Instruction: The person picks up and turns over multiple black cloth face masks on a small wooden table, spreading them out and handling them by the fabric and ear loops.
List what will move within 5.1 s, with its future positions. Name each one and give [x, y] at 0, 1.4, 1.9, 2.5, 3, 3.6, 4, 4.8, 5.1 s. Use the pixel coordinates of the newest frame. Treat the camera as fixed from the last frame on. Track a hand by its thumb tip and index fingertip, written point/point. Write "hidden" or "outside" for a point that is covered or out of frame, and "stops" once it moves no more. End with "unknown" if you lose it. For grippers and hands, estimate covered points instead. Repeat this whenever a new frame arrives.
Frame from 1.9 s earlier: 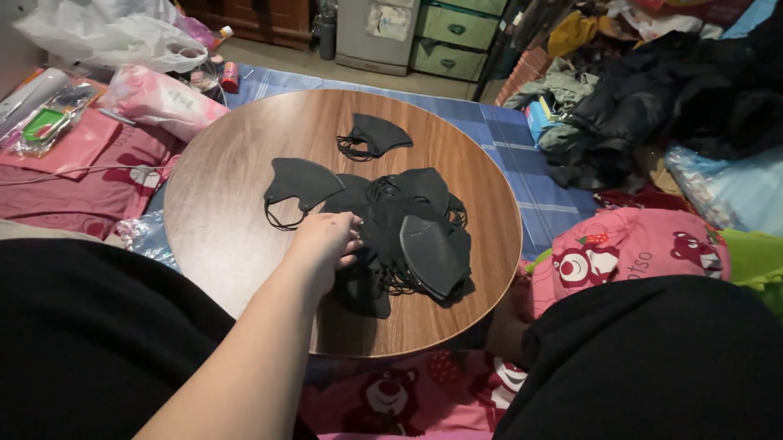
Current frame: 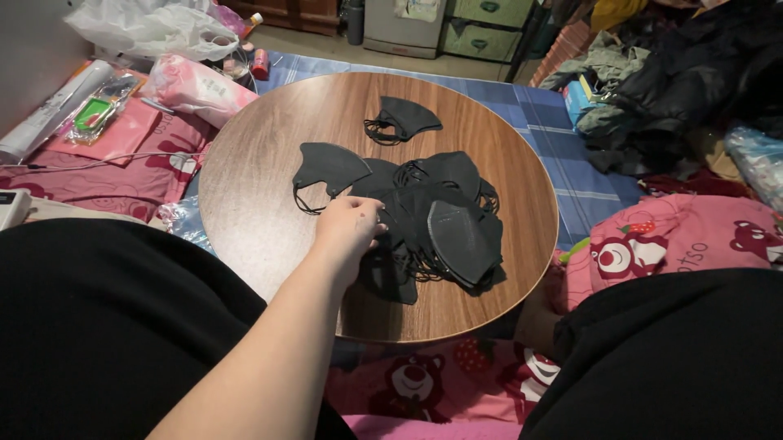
bunch of clear plastic bags with blue print: hidden hidden hidden outside [263, 113] [234, 178] stops
left hand: [376, 208]/[380, 208] [373, 206]/[372, 211] [371, 206]/[373, 211] [372, 223]/[386, 230] [344, 133]/[325, 151] [224, 194]/[203, 217] [200, 177]/[152, 155] [394, 249]/[399, 240] [390, 250]/[392, 239]

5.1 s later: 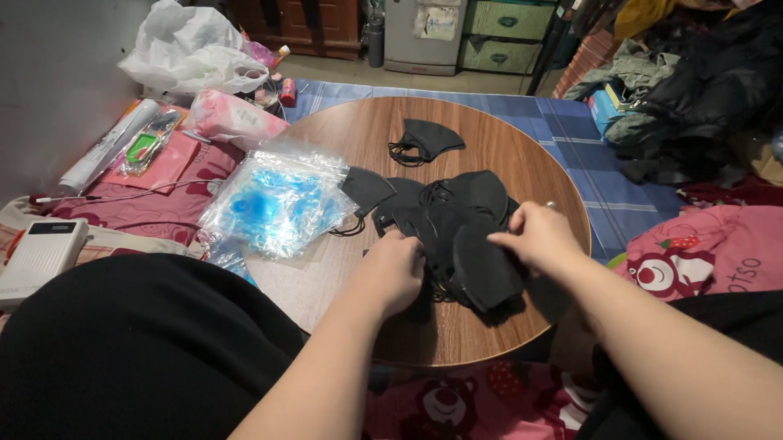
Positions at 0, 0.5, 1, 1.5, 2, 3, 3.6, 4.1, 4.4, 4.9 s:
black cloth face mask: [487, 265] [479, 272] [490, 248] [489, 249] [483, 257] [450, 237] [405, 224] [415, 221] [412, 222] [405, 207]
black cloth face mask: [478, 191] [478, 191] [478, 191] [478, 191] [478, 191] [478, 191] [478, 191] [468, 189] [468, 182] [451, 195]
left hand: [419, 265]/[420, 255] [420, 266]/[419, 258] [423, 267]/[418, 262] [424, 266]/[419, 261] [421, 267]/[419, 261] [443, 184]/[455, 220] [393, 197]/[405, 213] [418, 192]/[422, 199] [411, 192]/[417, 199] [394, 183]/[411, 190]
right hand: [485, 246]/[511, 237] [466, 268]/[482, 225] [490, 203]/[498, 194] [497, 200]/[504, 199] [480, 253]/[486, 216] [453, 215]/[460, 191] [480, 193]/[492, 184] [475, 188]/[483, 201] [480, 180]/[484, 186] [459, 174]/[452, 157]

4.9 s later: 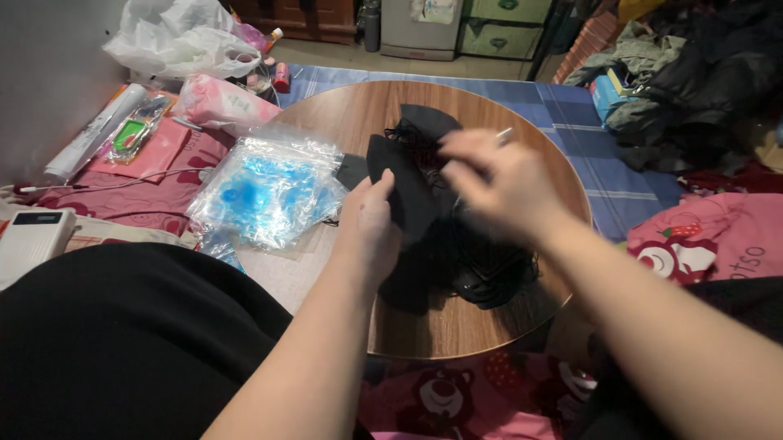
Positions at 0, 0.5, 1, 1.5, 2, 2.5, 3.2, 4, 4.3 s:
black cloth face mask: [403, 196] [418, 215] [410, 215] [415, 218] [404, 208] [411, 208] [416, 225] [441, 235] [432, 233]
black cloth face mask: [450, 183] [451, 213] [447, 215] [453, 215] [464, 200] [456, 202] [446, 229] hidden hidden
left hand: [391, 170]/[409, 179] [421, 165]/[437, 183] [411, 171]/[435, 189] [426, 158]/[448, 184] [378, 171]/[384, 196] [404, 161]/[419, 191] [401, 153]/[445, 185] [446, 177]/[448, 220] [433, 177]/[437, 215]
right hand: [458, 161]/[451, 143] [439, 185]/[443, 144] [451, 177]/[455, 160] [451, 169]/[456, 161] [480, 162]/[483, 160] [449, 183]/[456, 179] [435, 208]/[444, 207] [437, 209]/[451, 192] [444, 216]/[461, 211]

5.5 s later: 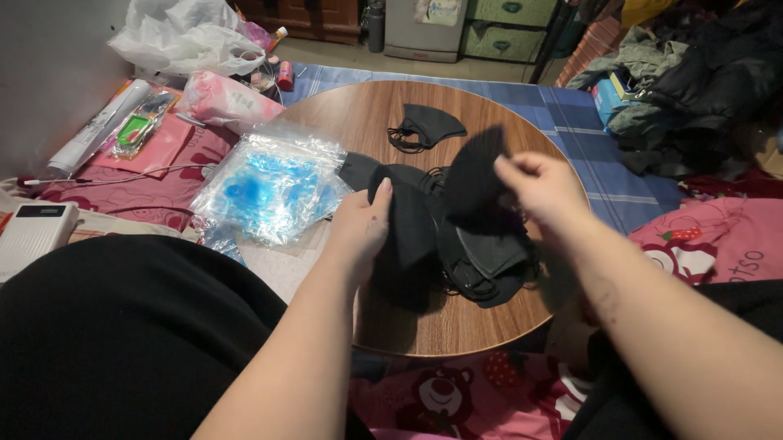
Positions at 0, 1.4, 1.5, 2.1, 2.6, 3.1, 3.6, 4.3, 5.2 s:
black cloth face mask: [406, 226] [431, 230] [431, 230] [414, 214] [421, 221] stops
black cloth face mask: hidden [475, 169] [475, 169] [475, 169] [473, 176] [467, 169] [469, 181] [478, 175] [490, 180]
left hand: [385, 180]/[391, 203] [456, 191]/[445, 202] [452, 190]/[443, 203] [401, 179]/[404, 191] [406, 188]/[402, 197] [409, 189]/[402, 199] [401, 188]/[397, 200] [400, 190]/[392, 201] [416, 191]/[418, 200]
right hand: [485, 173]/[495, 171] [437, 202]/[439, 198] [437, 203]/[441, 199] [455, 189]/[461, 200] [485, 177]/[493, 189] [481, 178]/[486, 176] [491, 170]/[494, 160] [468, 215]/[444, 182] [489, 120]/[484, 120]

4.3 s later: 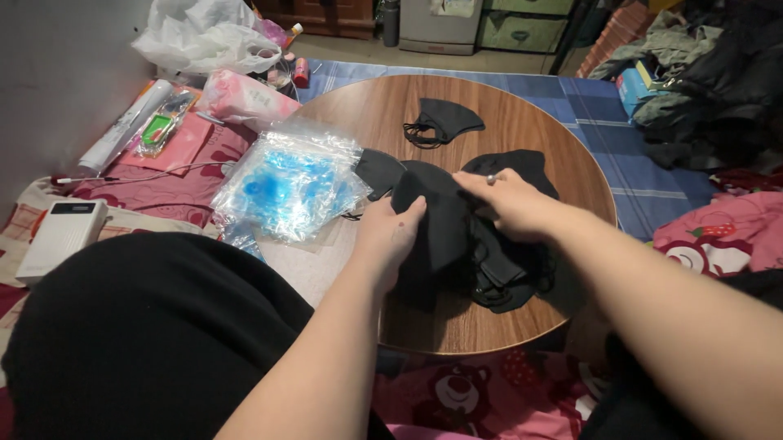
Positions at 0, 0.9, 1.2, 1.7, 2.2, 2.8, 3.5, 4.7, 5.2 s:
black cloth face mask: [437, 222] [437, 221] [427, 224] [432, 224] [459, 228] [432, 202] [418, 207] [432, 219] [457, 222]
black cloth face mask: [499, 171] [513, 176] [466, 214] [464, 222] hidden hidden hidden hidden hidden
black cloth face mask: [499, 254] [499, 254] [499, 254] [499, 254] [499, 254] [499, 254] [499, 242] [470, 219] hidden
left hand: [419, 187]/[411, 198] [435, 188]/[438, 197] [448, 168]/[452, 187] [423, 149]/[455, 189] [463, 183]/[458, 188] [424, 164]/[425, 175] [400, 163]/[396, 172] [440, 160]/[459, 182] [438, 161]/[455, 191]
right hand: [487, 212]/[463, 178] [511, 115]/[506, 115] [449, 166]/[453, 163] [444, 178]/[455, 173] [448, 176]/[465, 173] [472, 179]/[473, 186] [501, 251]/[499, 192] [447, 189]/[454, 184] [446, 191]/[458, 185]

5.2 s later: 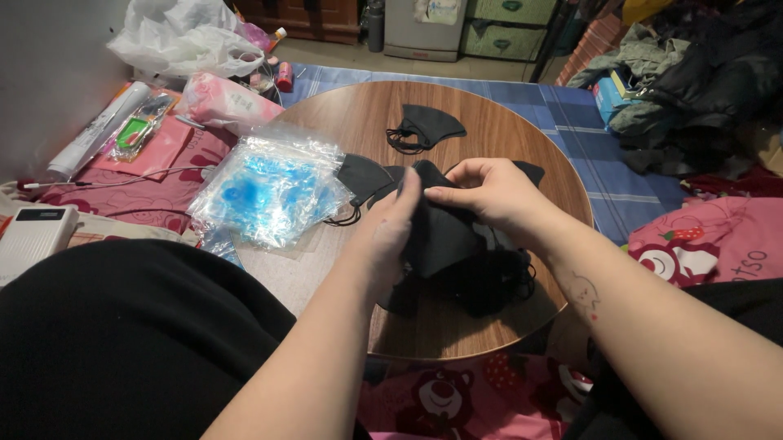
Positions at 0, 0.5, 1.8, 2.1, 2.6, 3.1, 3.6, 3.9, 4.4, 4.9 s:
black cloth face mask: [438, 227] [434, 228] [423, 224] [424, 225] [408, 219] [408, 217] [415, 229] [437, 230] stops
black cloth face mask: [529, 175] [529, 175] [508, 179] [510, 171] [459, 193] [449, 217] [448, 228] hidden hidden hidden
left hand: [417, 167]/[436, 196] [435, 183]/[447, 193] [413, 183]/[415, 195] [416, 184]/[414, 194] [393, 176]/[397, 186] [417, 177]/[417, 185] [423, 167]/[440, 196] [390, 153]/[429, 201] [450, 171]/[447, 196] [437, 168]/[447, 195]
right hand: [427, 196]/[439, 190] [429, 195]/[442, 181] [503, 191]/[519, 189] [498, 194]/[518, 191] [458, 160]/[479, 172] [441, 182]/[453, 170] [427, 186]/[436, 182] [428, 187]/[440, 182] [429, 192]/[444, 187] [434, 172]/[445, 195]

